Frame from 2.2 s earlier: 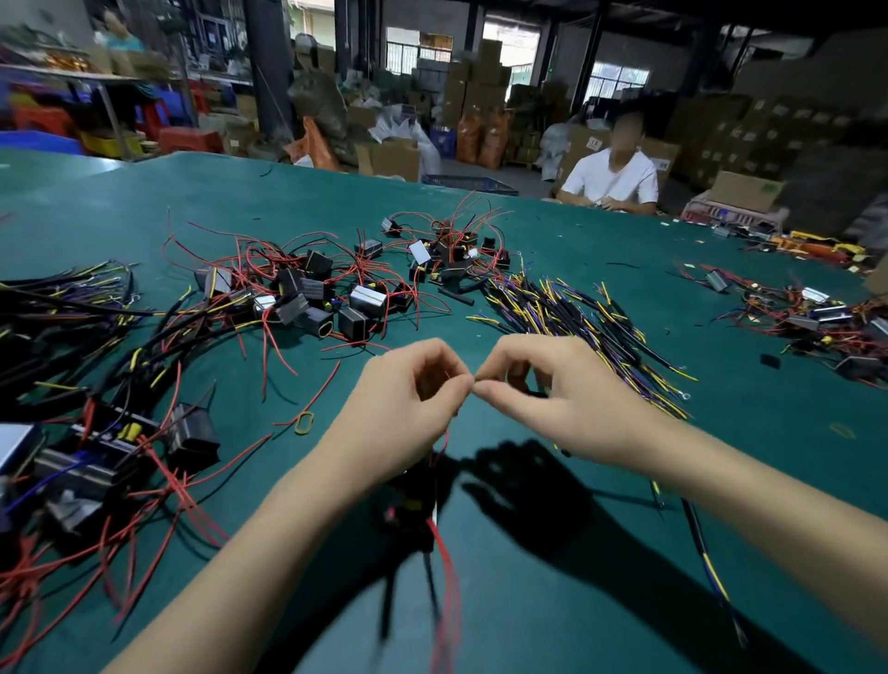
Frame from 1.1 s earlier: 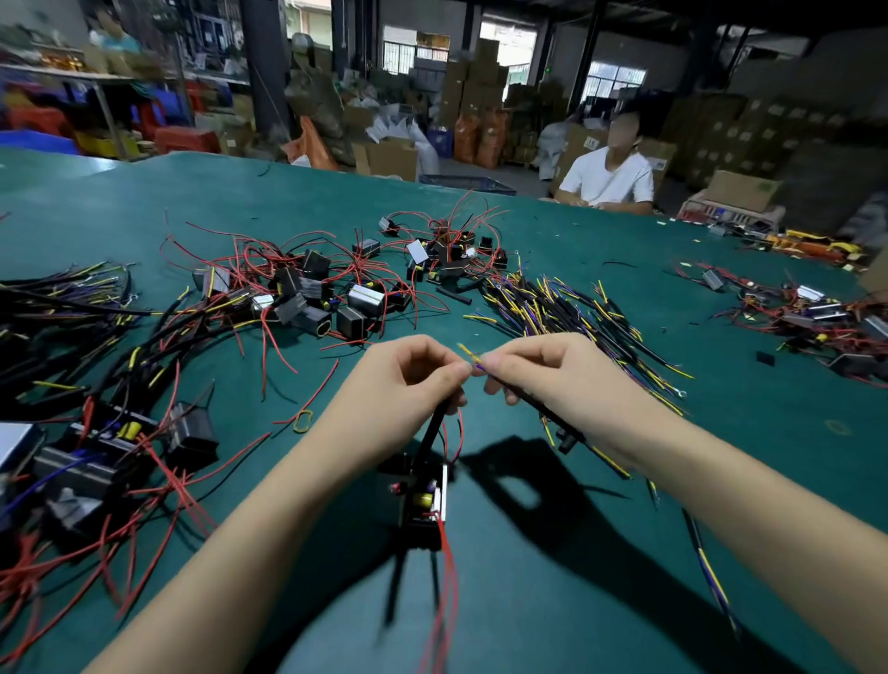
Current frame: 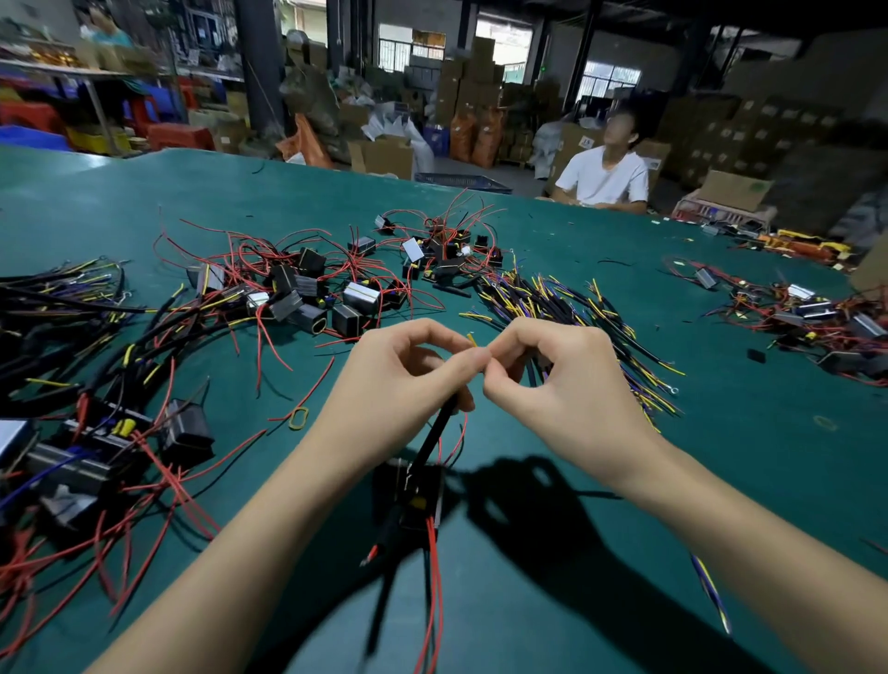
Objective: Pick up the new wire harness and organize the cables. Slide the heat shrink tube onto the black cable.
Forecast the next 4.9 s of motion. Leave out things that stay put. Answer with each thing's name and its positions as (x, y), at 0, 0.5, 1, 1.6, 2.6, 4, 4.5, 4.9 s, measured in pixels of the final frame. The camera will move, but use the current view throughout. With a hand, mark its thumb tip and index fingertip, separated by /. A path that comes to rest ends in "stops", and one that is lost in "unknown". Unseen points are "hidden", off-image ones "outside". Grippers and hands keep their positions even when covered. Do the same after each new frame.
metal-cased module with red wires: (419, 500) (433, 514) (443, 531) (452, 528) (425, 501) hidden hidden hidden
black harness with yellow and purple wires: (479, 349) (495, 358) (483, 360) (513, 374) (518, 367) (511, 372) stops
left hand: (482, 351)/(473, 362) (469, 354)/(468, 369) (471, 359)/(461, 356) (455, 492)/(503, 477) (492, 380)/(515, 376) (491, 389)/(507, 369) (484, 385)/(501, 376) (483, 385)/(498, 383)
right hand: (482, 365)/(482, 374) (489, 358)/(495, 370) (474, 370)/(479, 387) (501, 378)/(501, 394) (504, 373)/(502, 388) (498, 382)/(505, 383) (494, 380)/(501, 383) (493, 382)/(498, 380)

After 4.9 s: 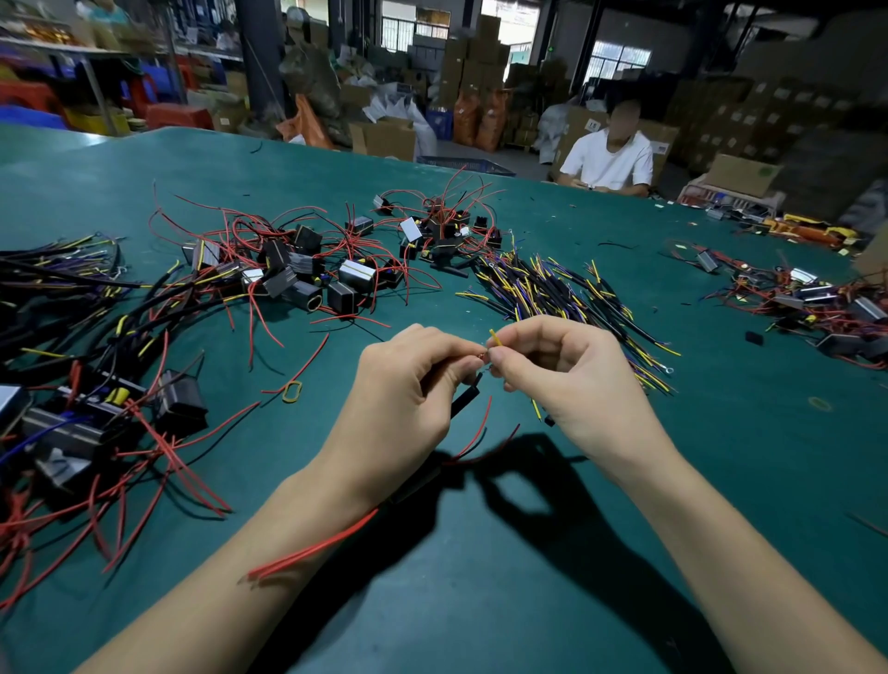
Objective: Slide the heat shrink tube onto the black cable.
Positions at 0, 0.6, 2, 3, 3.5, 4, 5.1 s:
metal-cased module with red wires: hidden (410, 484) (383, 500) (372, 510) (375, 518) (371, 505) (383, 503)
black harness with yellow and purple wires: (498, 345) (497, 346) (539, 386) (527, 387) (506, 388) (553, 445) (536, 390)
left hand: (473, 354)/(488, 354) (473, 356)/(478, 361) (471, 374)/(471, 383) (470, 375)/(468, 396) (460, 376)/(457, 387) (467, 380)/(452, 383) (463, 363)/(463, 389)
right hand: (484, 353)/(488, 349) (482, 354)/(484, 356) (477, 371)/(476, 376) (470, 382)/(473, 393) (467, 375)/(466, 381) (468, 376)/(470, 401) (477, 375)/(473, 377)

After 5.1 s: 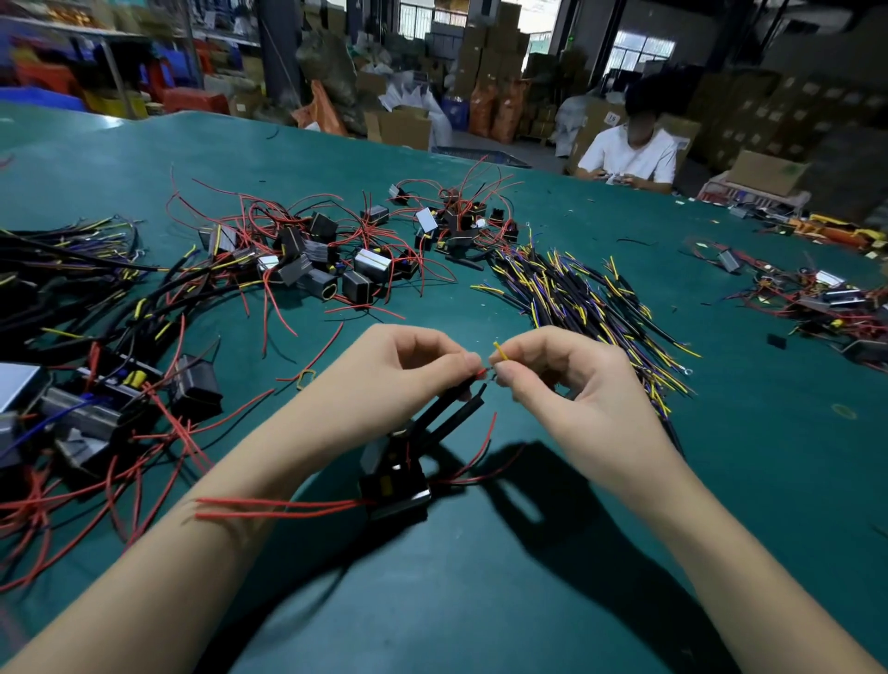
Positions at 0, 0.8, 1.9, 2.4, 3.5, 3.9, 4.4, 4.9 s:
metal-cased module with red wires: (395, 493) (421, 525) hidden hidden hidden hidden hidden hidden
left hand: (481, 354)/(479, 381) (485, 371)/(484, 397) (467, 370)/(475, 363) (475, 380)/(488, 366) (477, 366)/(443, 343) (462, 369)/(464, 364) (468, 376)/(472, 371) (486, 377)/(487, 365)
right hand: (494, 367)/(490, 369) (503, 356)/(497, 362) (493, 376)/(500, 382) (497, 382)/(497, 388) (521, 376)/(523, 382) (520, 377)/(523, 381) (517, 383)/(517, 385) (521, 377)/(521, 381)

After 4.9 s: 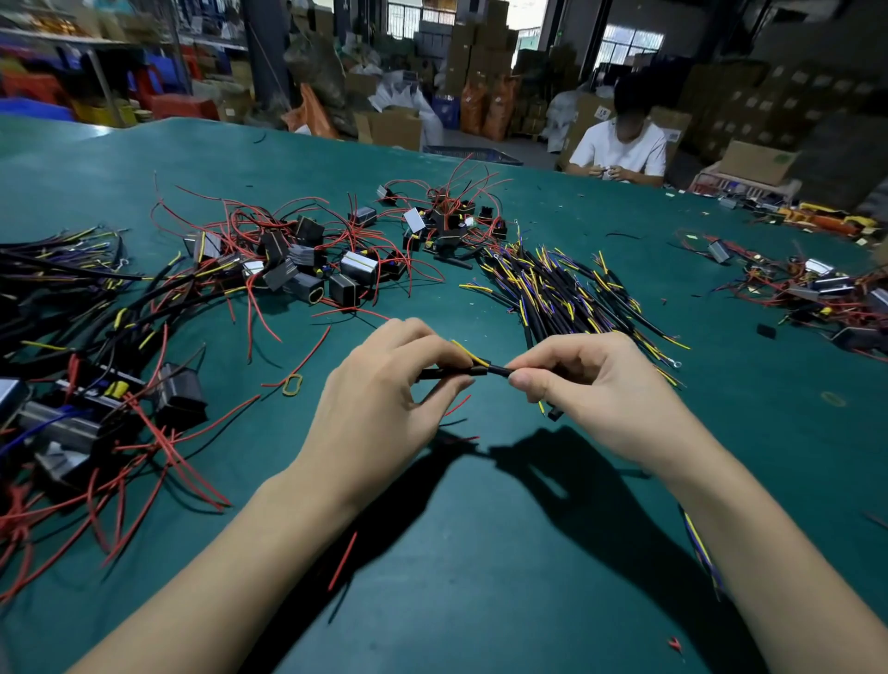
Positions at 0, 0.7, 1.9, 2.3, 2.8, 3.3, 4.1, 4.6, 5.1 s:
metal-cased module with red wires: hidden hidden (357, 355) hidden hidden hidden (56, 451) stops
black harness with yellow and purple wires: (541, 375) (538, 384) (524, 320) (240, 276) (182, 289) (192, 305) (206, 329) (227, 282) (191, 321)
small module with red and black wires: hidden hidden hidden hidden hidden hidden hidden (363, 225) (451, 228)
left hand: (470, 378)/(470, 366) (455, 376)/(461, 375) (404, 361)/(394, 305) (106, 322)/(77, 207) (228, 403)/(194, 308) (203, 399)/(183, 371) (350, 351)/(340, 318) (322, 312)/(289, 256) (326, 293)/(323, 259)
right hand: (505, 377)/(504, 382) (488, 383)/(492, 394) (507, 278)/(503, 278) (290, 262)/(298, 266) (209, 315)/(181, 297) (331, 301)/(302, 274) (186, 269)/(254, 273) (333, 238)/(354, 220) (441, 207)/(435, 182)

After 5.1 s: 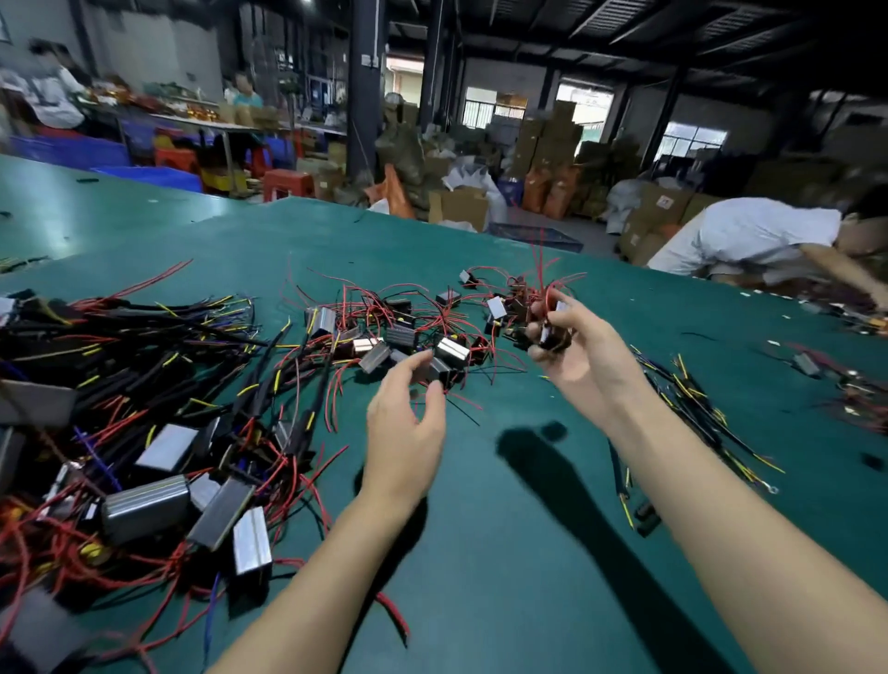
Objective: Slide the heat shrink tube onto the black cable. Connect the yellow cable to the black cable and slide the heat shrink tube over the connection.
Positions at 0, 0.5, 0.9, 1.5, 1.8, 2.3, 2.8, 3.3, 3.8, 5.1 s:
small module with red and black wires: (552, 336) (510, 469) (537, 466) (537, 483) (528, 487) (534, 499) (520, 483) (489, 508) (482, 505) (484, 481)
left hand: (434, 384)/(435, 353) (510, 410)/(510, 409) (533, 410)/(528, 378) (553, 427)/(561, 430) (527, 420)/(534, 423) (537, 426)/(543, 424) (508, 401)/(512, 411) (524, 427)/(524, 436) (514, 421)/(510, 430) (471, 392)/(474, 379)
right hand: (545, 318)/(541, 296) (508, 435)/(495, 419) (543, 400)/(527, 415) (548, 411)/(532, 434) (569, 413)/(554, 437) (567, 426)/(537, 402) (576, 420)/(562, 409) (571, 450)/(556, 433) (550, 452)/(558, 457) (548, 352)/(548, 346)

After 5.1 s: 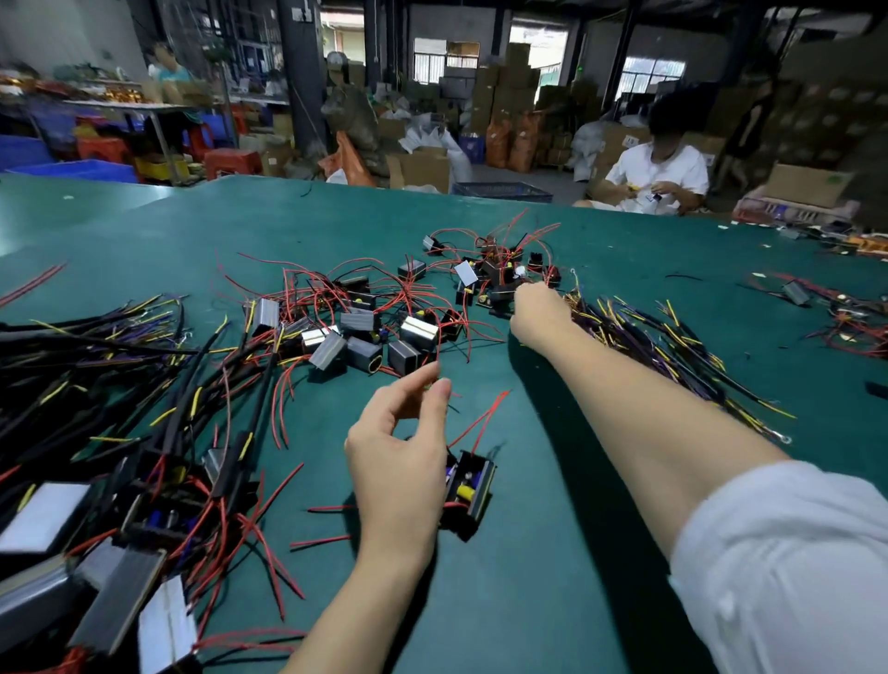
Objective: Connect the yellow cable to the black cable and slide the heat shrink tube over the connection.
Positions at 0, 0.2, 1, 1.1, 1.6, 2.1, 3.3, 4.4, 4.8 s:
small module with red and black wires: (468, 485) (468, 487) (487, 501) (491, 500) (492, 506) (492, 504) hidden hidden hidden
black heat shrink tube: (501, 314) (500, 315) (538, 376) (537, 380) (547, 388) (553, 380) (584, 390) (582, 412) (584, 411)
left hand: (441, 381)/(443, 364) (450, 383)/(448, 384) (492, 405)/(503, 405) (497, 409)/(509, 408) (503, 418)/(520, 411) (494, 423)/(502, 413) (487, 415)/(495, 415) (494, 415)/(500, 425) (500, 414)/(506, 426)
right hand: (528, 316)/(527, 309) (534, 314)/(524, 305) (514, 398)/(507, 381) (508, 400)/(502, 391) (508, 406)/(501, 395) (516, 391)/(504, 405) (519, 393)/(507, 387) (554, 386)/(536, 391) (556, 386)/(535, 391)

